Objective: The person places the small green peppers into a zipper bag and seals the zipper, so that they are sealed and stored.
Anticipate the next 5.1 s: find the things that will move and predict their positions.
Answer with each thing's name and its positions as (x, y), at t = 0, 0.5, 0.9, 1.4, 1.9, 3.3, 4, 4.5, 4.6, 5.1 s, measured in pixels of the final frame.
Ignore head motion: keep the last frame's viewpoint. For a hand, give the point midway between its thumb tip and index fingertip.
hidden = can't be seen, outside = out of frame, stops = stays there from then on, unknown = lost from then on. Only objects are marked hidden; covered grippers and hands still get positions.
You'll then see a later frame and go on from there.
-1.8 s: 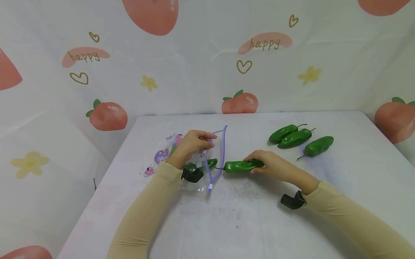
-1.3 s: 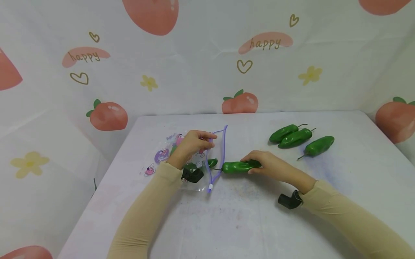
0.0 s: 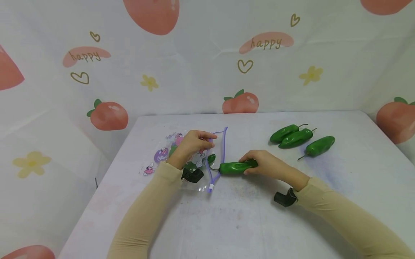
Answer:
small green pepper: (237, 168) (236, 167) (234, 166) (232, 166) (230, 166) (226, 167) (223, 167) (222, 168) stops
right hand: (242, 169) (241, 168) (239, 167) (238, 167) (237, 166) (235, 167) stops

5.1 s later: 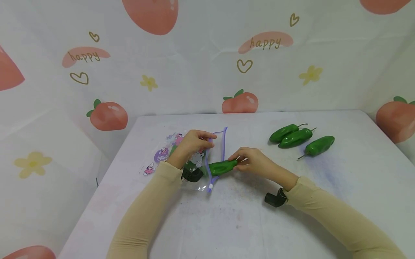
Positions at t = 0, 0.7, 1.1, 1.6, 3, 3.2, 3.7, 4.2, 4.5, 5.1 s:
small green pepper: (219, 168) (215, 170) (213, 171) (210, 172) (205, 176) stops
right hand: (231, 166) (229, 166) (226, 167) (223, 170) (216, 176) (216, 176) (215, 173) (219, 166) (226, 160) (245, 150)

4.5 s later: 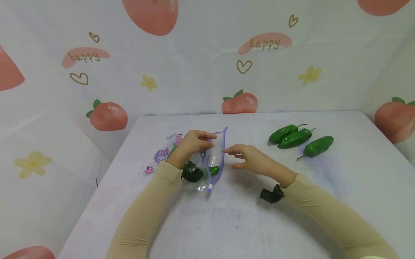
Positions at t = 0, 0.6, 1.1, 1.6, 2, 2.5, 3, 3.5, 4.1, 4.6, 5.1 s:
right hand: (226, 160) (245, 150) (262, 143) (279, 138) (296, 134) (314, 130) (324, 132) (323, 138) (320, 143) (321, 144) (322, 147)

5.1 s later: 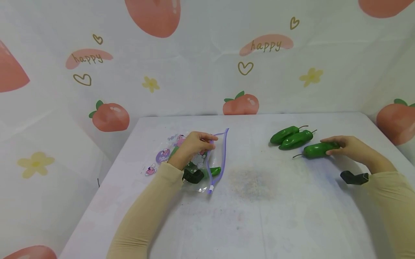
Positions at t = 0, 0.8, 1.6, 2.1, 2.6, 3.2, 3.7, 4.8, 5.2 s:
small green pepper: (320, 150) (320, 151) (322, 148) (321, 143) (313, 141) (301, 142) (292, 144) (267, 151) (262, 152)
right hand: (324, 148) (323, 151) (327, 147) (324, 143) (318, 141) (306, 142) (296, 144) (272, 152) (265, 152)

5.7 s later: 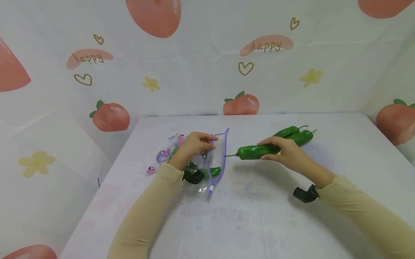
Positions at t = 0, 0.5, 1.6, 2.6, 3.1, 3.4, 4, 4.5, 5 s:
small green pepper: (258, 152) (250, 154) (242, 162) (240, 166) (239, 167) (236, 167) (232, 168) (230, 169) (228, 169)
right hand: (260, 153) (252, 155) (243, 163) (242, 166) (241, 167) (239, 167) (237, 169) stops

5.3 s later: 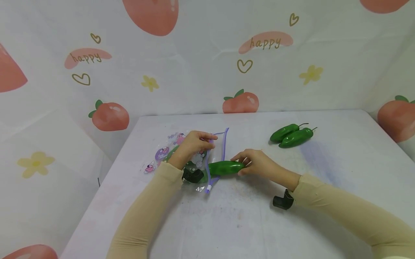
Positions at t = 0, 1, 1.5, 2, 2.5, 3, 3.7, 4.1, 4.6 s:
small green pepper: (224, 168) (218, 166) (215, 167) (212, 167) (209, 167) (207, 168) (205, 170) stops
right hand: (234, 168) (231, 168) (228, 169) (226, 168) (222, 170) (218, 171) (214, 174) stops

